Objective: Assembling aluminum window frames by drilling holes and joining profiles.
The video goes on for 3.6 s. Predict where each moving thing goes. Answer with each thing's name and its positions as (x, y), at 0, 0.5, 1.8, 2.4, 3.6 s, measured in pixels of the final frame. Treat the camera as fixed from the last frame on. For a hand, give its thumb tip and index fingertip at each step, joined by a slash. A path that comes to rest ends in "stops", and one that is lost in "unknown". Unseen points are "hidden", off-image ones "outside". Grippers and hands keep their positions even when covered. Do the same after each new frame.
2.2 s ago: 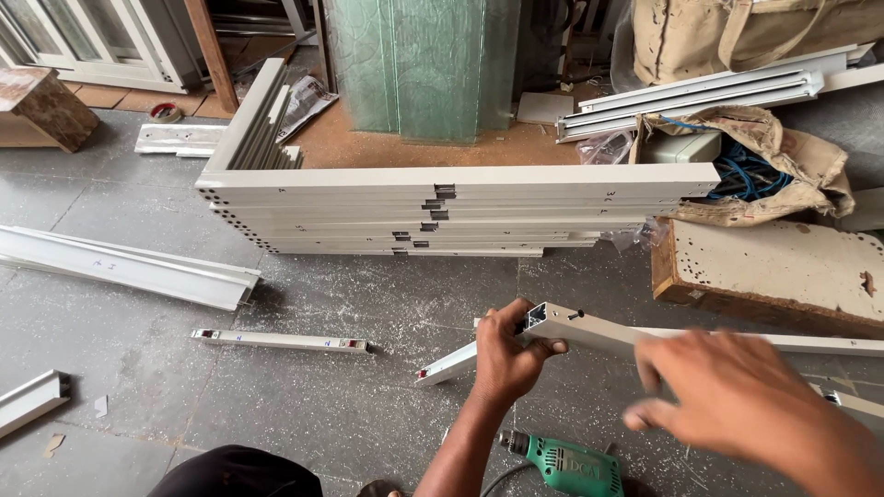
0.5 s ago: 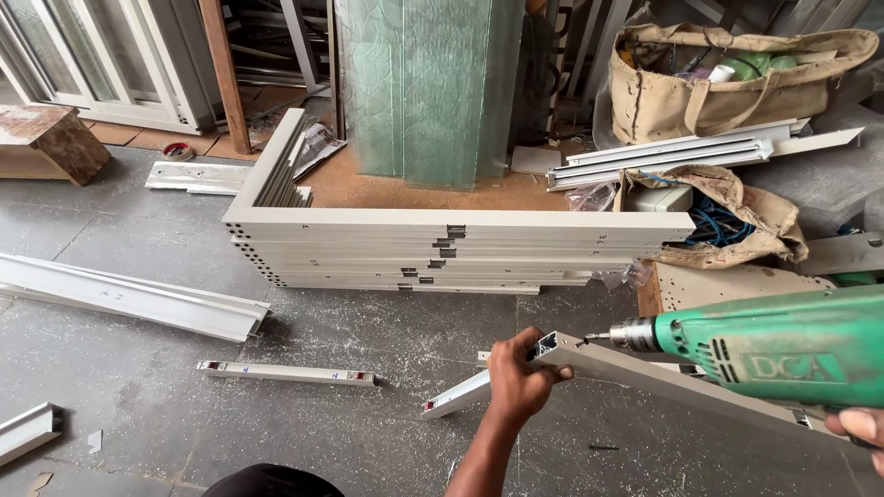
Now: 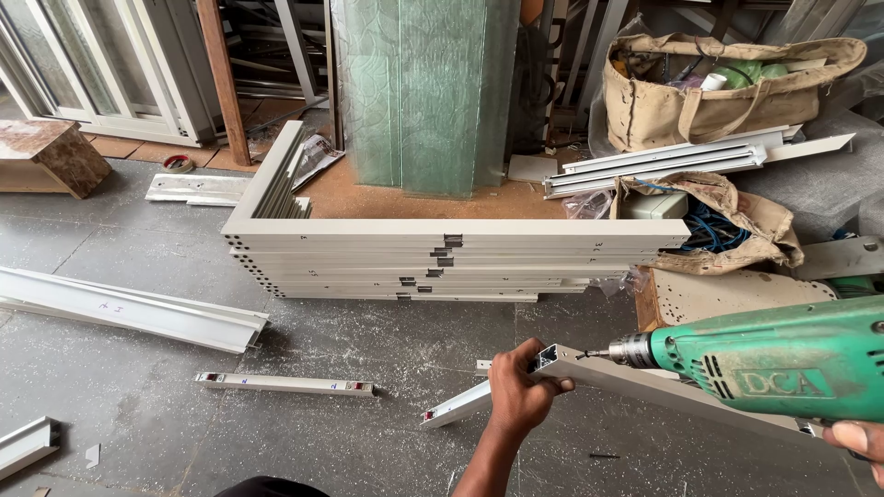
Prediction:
green electric drill: hidden (773, 314) (761, 308) (755, 313) (735, 288)
L-shaped white aluminum frame section: (663, 391) (676, 397) (687, 394) (679, 389) (669, 366)

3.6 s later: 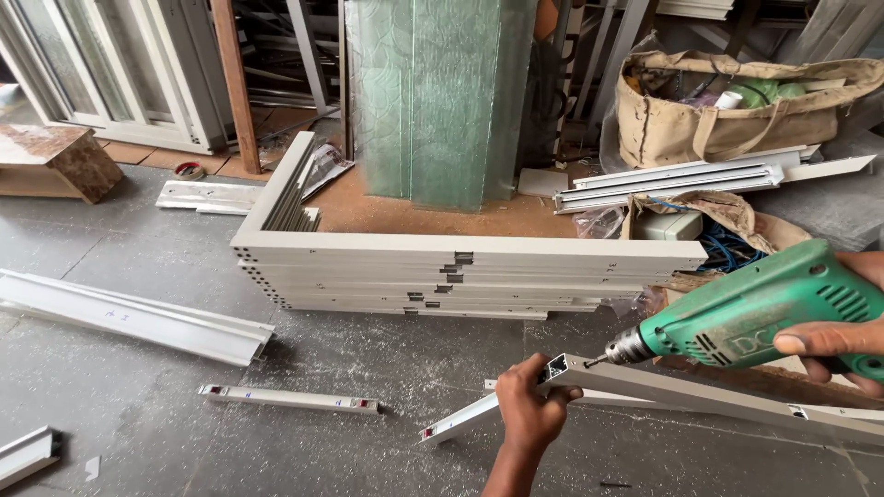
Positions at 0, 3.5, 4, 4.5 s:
green electric drill: (753, 315) hidden outside outside
L-shaped white aluminum frame section: (684, 395) (672, 399) (670, 430) (635, 429)
left hand: (578, 384)/(556, 383) (581, 380)/(558, 385) (513, 443)/(503, 420) (507, 445)/(496, 428)

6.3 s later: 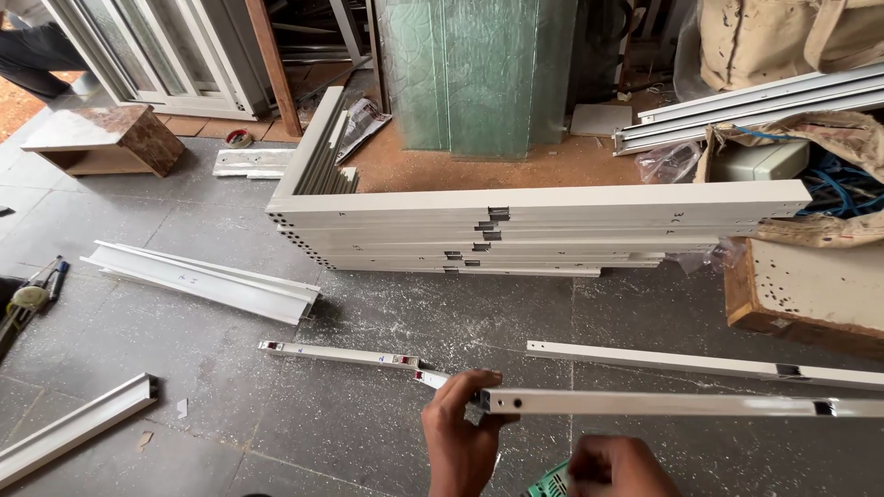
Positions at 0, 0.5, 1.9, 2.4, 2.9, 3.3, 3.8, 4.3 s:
L-shaped white aluminum frame section: (656, 405) (675, 386) (597, 362) (446, 332) (460, 177) (453, 192) (464, 169) (464, 169)
left hand: (514, 409)/(501, 385) (508, 394)/(507, 370) (503, 424)/(493, 372) (256, 377)/(237, 344) (462, 356)/(445, 296) (493, 364)/(463, 312) (457, 351)/(432, 318) (435, 340)/(404, 307)
right hand: (571, 474)/(576, 472) (657, 471)/(669, 479) (681, 440)/(679, 387) (684, 394)/(665, 338) (486, 197)/(489, 173) (481, 209)/(485, 181) (475, 221)/(478, 190) (654, 444)/(674, 460)

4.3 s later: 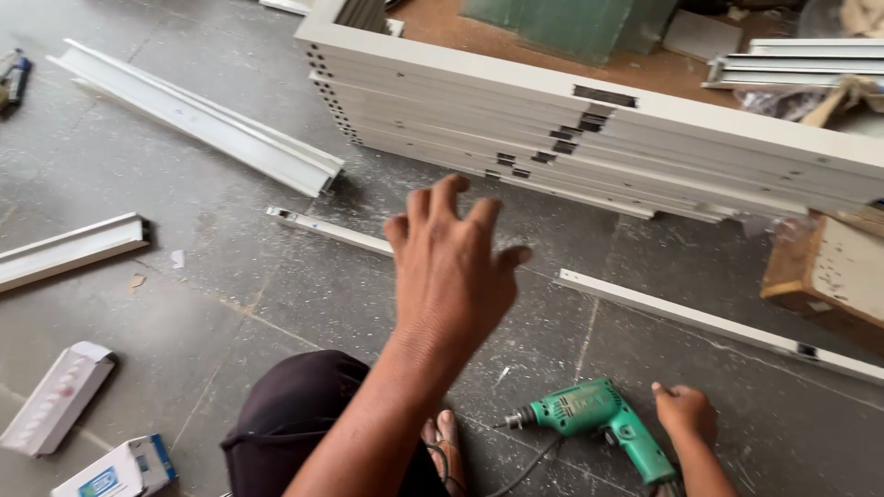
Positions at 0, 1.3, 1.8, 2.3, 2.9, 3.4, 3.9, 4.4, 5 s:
long white aluminum profile: (718, 326) (718, 326) (718, 326) (718, 326) (718, 326) (718, 326) (718, 326) outside hidden
small black screws: hidden hidden hidden hidden hidden (652, 294) (846, 288) (773, 266) (794, 325)
left hand: (523, 255)/(492, 209) outside outside outside outside (661, 286)/(646, 275) (556, 275)/(559, 244) (602, 252)/(599, 251) (690, 316)/(704, 303)

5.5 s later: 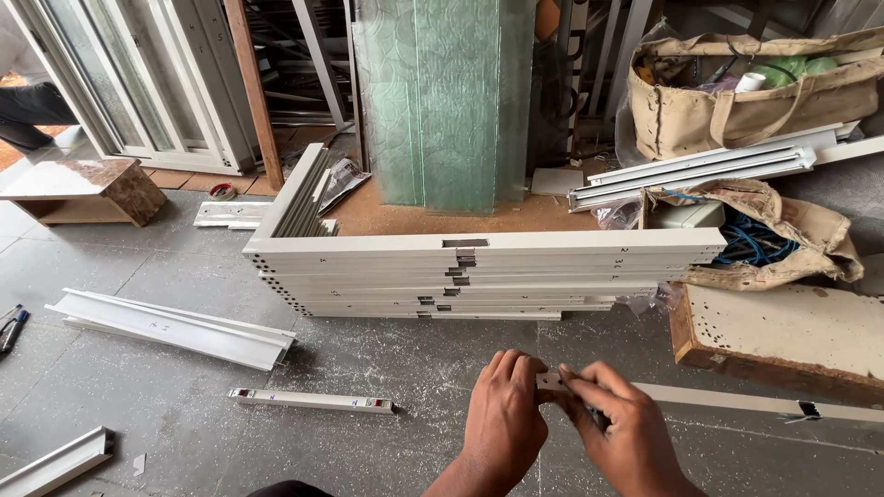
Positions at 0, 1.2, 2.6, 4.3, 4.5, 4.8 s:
long white aluminum profile: (725, 400) (755, 401) (736, 400) hidden (685, 380) (754, 406)
short white aluminum profile: (312, 400) (312, 400) (312, 400) (345, 374) (365, 358) (466, 374)
left hand: (524, 398)/(537, 375) (562, 394)/(560, 377) (571, 397)/(572, 379) (420, 357)/(418, 354) (442, 330)/(440, 328) (480, 357)/(487, 354)
right hand: (562, 405)/(556, 375) (603, 380)/(607, 373) (603, 390)/(610, 393) unknown

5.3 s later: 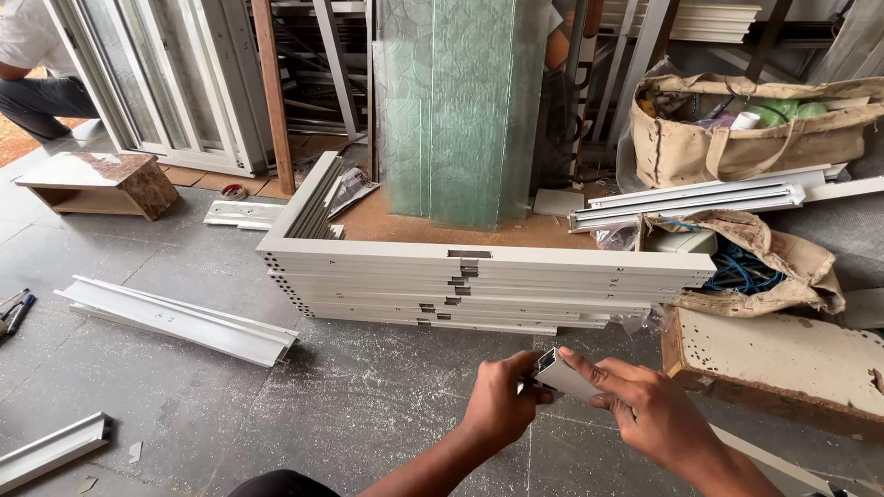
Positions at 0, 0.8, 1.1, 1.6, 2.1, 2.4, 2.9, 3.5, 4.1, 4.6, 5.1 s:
long white aluminum profile: (753, 458) (754, 454) (757, 456) (757, 456) (758, 457) (756, 455) (759, 455) (762, 455) (764, 455) (775, 468) (777, 465)
right hand: (607, 402)/(558, 351) (615, 394)/(569, 342) (617, 395)/(574, 347) (617, 396)/(573, 347) (615, 399)/(573, 349) (618, 397)/(574, 349) (621, 398)/(575, 348) (627, 397)/(577, 347) (627, 397)/(580, 347) (615, 403)/(574, 353) (613, 406)/(577, 348)

